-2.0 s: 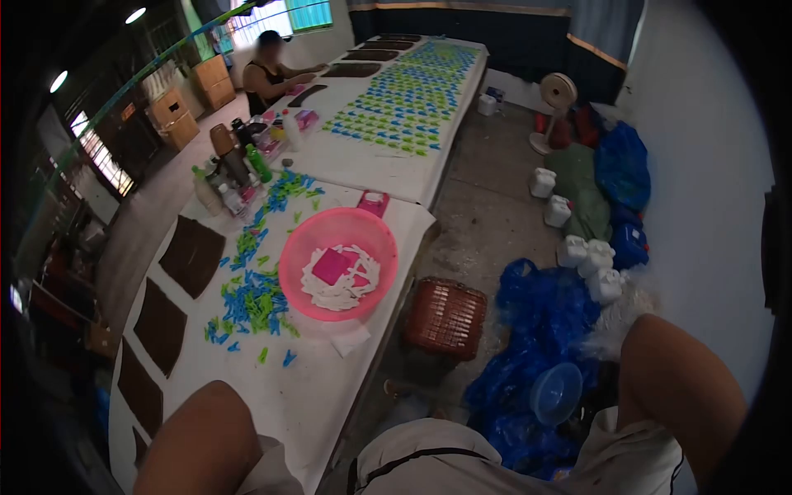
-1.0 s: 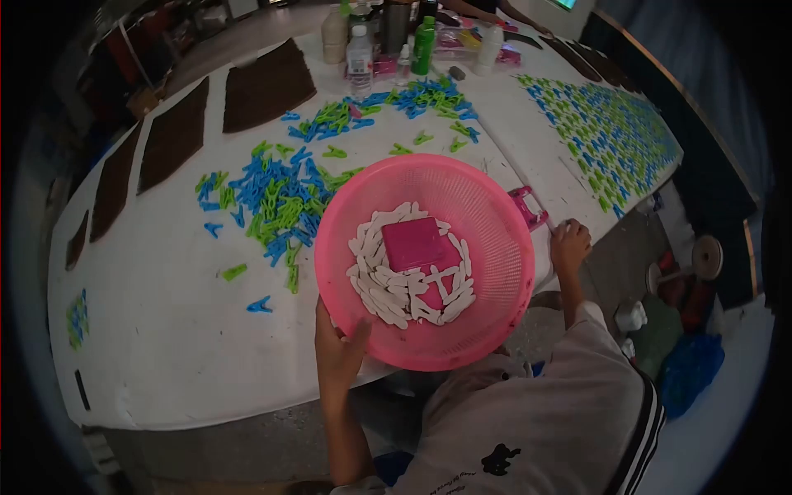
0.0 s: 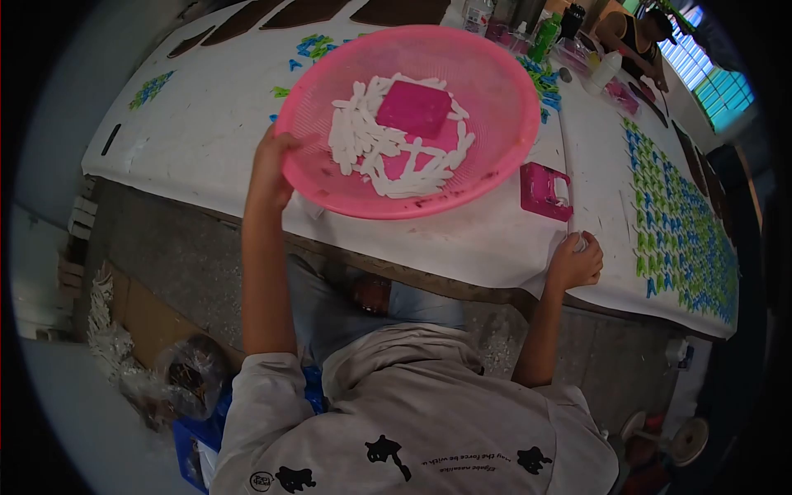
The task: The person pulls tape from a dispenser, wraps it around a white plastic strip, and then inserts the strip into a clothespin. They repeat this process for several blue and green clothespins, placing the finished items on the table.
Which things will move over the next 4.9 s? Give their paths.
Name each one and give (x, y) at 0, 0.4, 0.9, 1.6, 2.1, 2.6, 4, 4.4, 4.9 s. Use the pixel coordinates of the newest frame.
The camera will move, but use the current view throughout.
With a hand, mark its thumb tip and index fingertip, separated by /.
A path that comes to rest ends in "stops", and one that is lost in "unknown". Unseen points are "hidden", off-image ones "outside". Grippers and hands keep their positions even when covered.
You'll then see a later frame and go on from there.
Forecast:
pink plastic basket: (407, 123) (311, 109) (266, 153) (256, 120) stops
folded white tissue: (312, 210) (312, 210) (312, 210) (372, 180) (422, 154) (398, 169) hidden hidden hidden
left hand: (298, 140)/(302, 115) (240, 157)/(240, 142) (222, 179)/(218, 175) (353, 185)/(345, 176) (399, 129)/(399, 125) (380, 175)/(385, 160) (206, 129)/(203, 105) (306, 241)/(317, 205) (476, 278)/(523, 251)
right hand: (578, 236)/(587, 236) (585, 230)/(591, 230) (578, 233)/(585, 233) (582, 231)/(588, 232) (584, 234)/(589, 234) (585, 232)/(589, 232) (585, 234)/(590, 234) (588, 234)/(593, 231) (572, 223)/(579, 177)

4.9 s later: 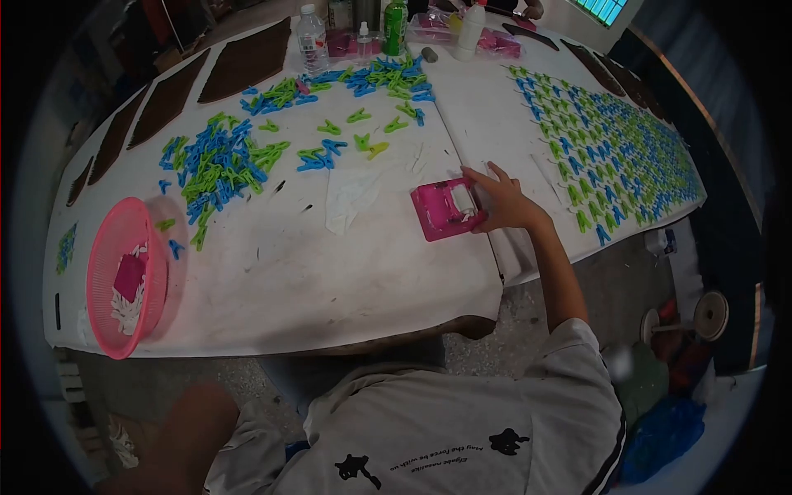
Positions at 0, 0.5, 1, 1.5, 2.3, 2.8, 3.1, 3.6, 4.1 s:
pink tape dispenser: (449, 208) (380, 239) (364, 243) stops
right hand: (479, 233)/(466, 173) (409, 278)/(397, 206) (387, 60)/(401, 50) (358, 110)/(358, 96) (336, 108)/(337, 95) (388, 84)/(391, 77) (393, 81)/(396, 78) (330, 81)/(336, 72) (318, 108)/(314, 95)

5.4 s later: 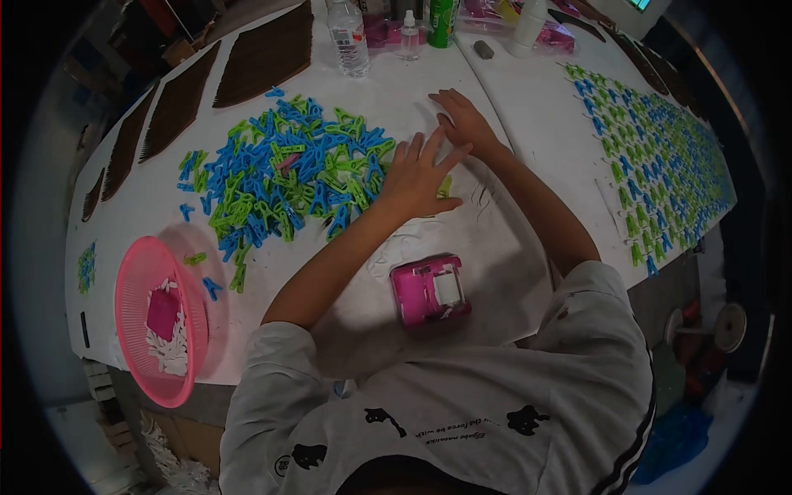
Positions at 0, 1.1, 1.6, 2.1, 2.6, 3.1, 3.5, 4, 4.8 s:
crumpled white tissue: (406, 241) (406, 241) (406, 241) (394, 229) (257, 277) (260, 313) (239, 347) stops
bunch of white plastic strips: (483, 200) (483, 200) (483, 200) (486, 197) (500, 188) (498, 202) (442, 193) (320, 279) (338, 272)
left hand: (459, 197)/(466, 145) (293, 230)/(295, 199) (287, 302)/(295, 288) (381, 244)/(385, 224) (229, 281)/(234, 274) (250, 339)/(237, 333) (231, 358)/(215, 347) (319, 236)/(317, 230) (337, 240)/(335, 224)
right hand: (440, 117)/(432, 96) (307, 229)/(275, 170) (436, 186)/(426, 163) (495, 214)/(486, 178) (490, 210)/(494, 187) (502, 206)/(498, 191) (443, 188)/(444, 178) (483, 204)/(497, 182) (550, 243)/(571, 237)

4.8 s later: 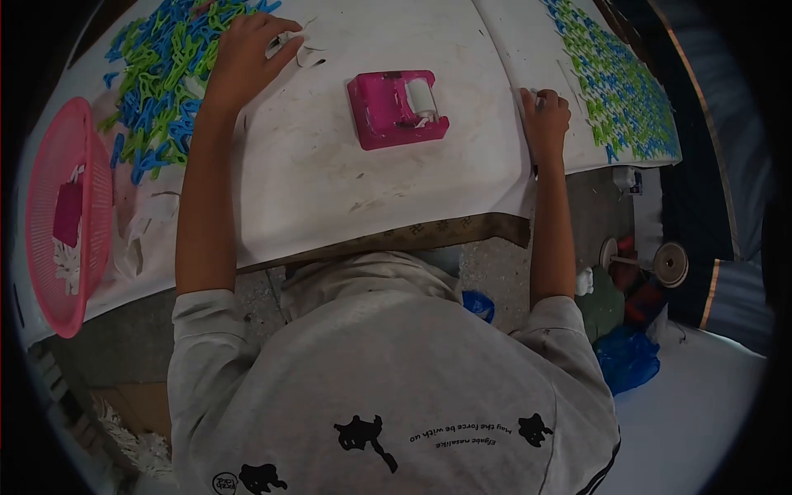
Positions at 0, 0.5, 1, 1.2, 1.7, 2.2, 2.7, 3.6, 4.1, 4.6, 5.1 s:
pink tape dispenser: (397, 109) (397, 109) (397, 109) (397, 109) (397, 109) (397, 109) (397, 109) (402, 105) (361, 48) (360, 31) (361, 51)
bunch of white plastic strips: (298, 49) (318, 51) (319, 42) (296, 37) (291, 36) (268, 20) stops
white plastic strip: hidden hidden hidden hidden hidden hidden hidden (320, 16) (331, 17) (370, 33) (416, 13)
left hand: (293, 41)/(294, 25) (326, 62)/(324, 42) (320, 55)/(322, 36) (291, 51)/(291, 27) (293, 57)/(298, 41) (246, 36)/(243, 25) (257, 34)/(250, 29) (314, 22)/(312, 15) (330, 27)/(328, 14) (365, 54)/(360, 17) (348, 84)/(354, 12)
right hand: (522, 92)/(540, 94) (523, 94)/(541, 95) (525, 95)/(543, 95) (525, 97)/(541, 97) (440, 7)/(440, 7) (448, 4)/(446, 8) outside/(451, 4) (439, 146)/(427, 53) (390, 82)/(384, 4) (393, 34)/(389, 22) (414, 24)/(417, 15)

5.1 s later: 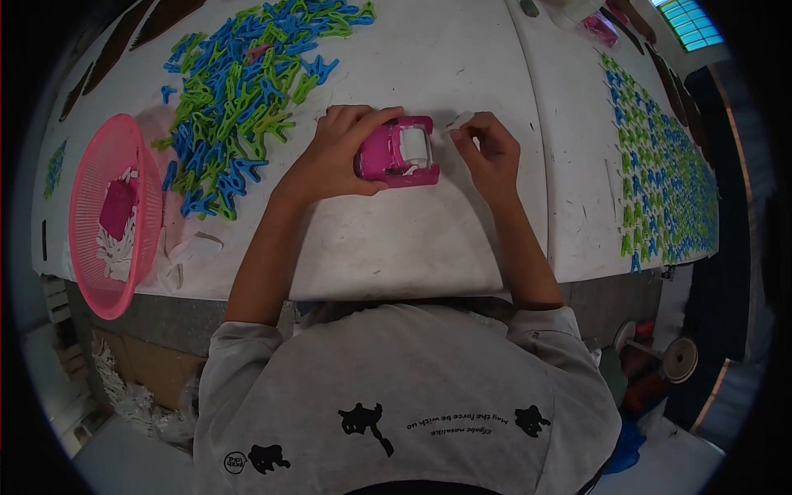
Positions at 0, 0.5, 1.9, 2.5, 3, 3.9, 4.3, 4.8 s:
pink tape dispenser: (398, 151) (402, 169) stops
white plastic strip: (458, 121) (419, 137) (410, 148) (421, 156) (433, 155) (405, 131) (294, 76) (304, 77)
left hand: (380, 187)/(396, 112) (408, 158)/(410, 119) (399, 156)/(405, 135) (401, 161)/(405, 151) (409, 161)/(409, 150) (404, 155)/(395, 142) (297, 85)/(296, 84) (304, 87)/(300, 86)
right hand: (453, 133)/(458, 124) (427, 155)/(426, 140) (432, 163)/(430, 153) (446, 167)/(439, 156) (457, 161)/(448, 138) (407, 145)/(385, 94) (485, 98)/(517, 64) (473, 100)/(490, 68)

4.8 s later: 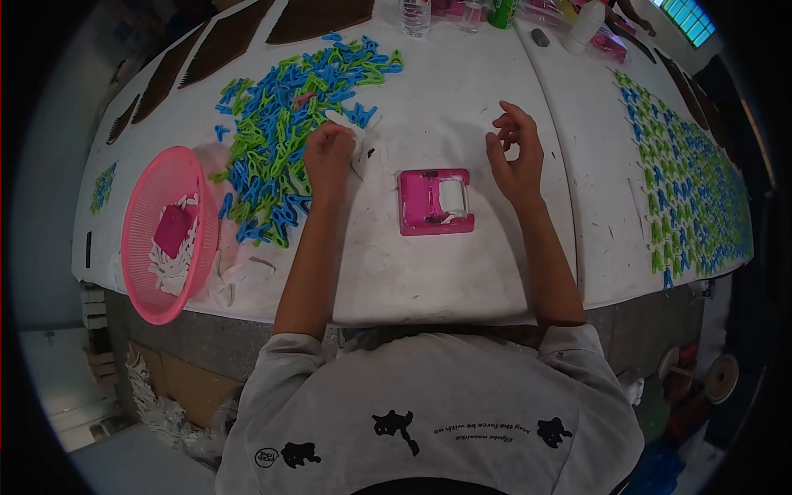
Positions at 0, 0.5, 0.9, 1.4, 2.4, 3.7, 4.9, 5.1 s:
white plastic strip: (345, 124) (349, 124) (342, 126) (409, 166) (410, 159) (518, 149) hidden hidden
green clothespin: hidden hidden hidden (442, 159) (450, 154) (510, 144) hidden hidden
left hand: (346, 132)/(342, 131) (349, 133)/(347, 133) (344, 137)/(343, 134) (408, 170)/(414, 159) (408, 170)/(393, 152) (405, 169)/(406, 157) (373, 152)/(356, 131) (377, 152)/(363, 130)
right hand: (490, 136)/(500, 105) (490, 138)/(496, 109) (484, 142)/(487, 115) (445, 173)/(437, 144) (460, 154)/(461, 135) (509, 147)/(513, 131) (463, 177)/(467, 166) (461, 178)/(464, 168)

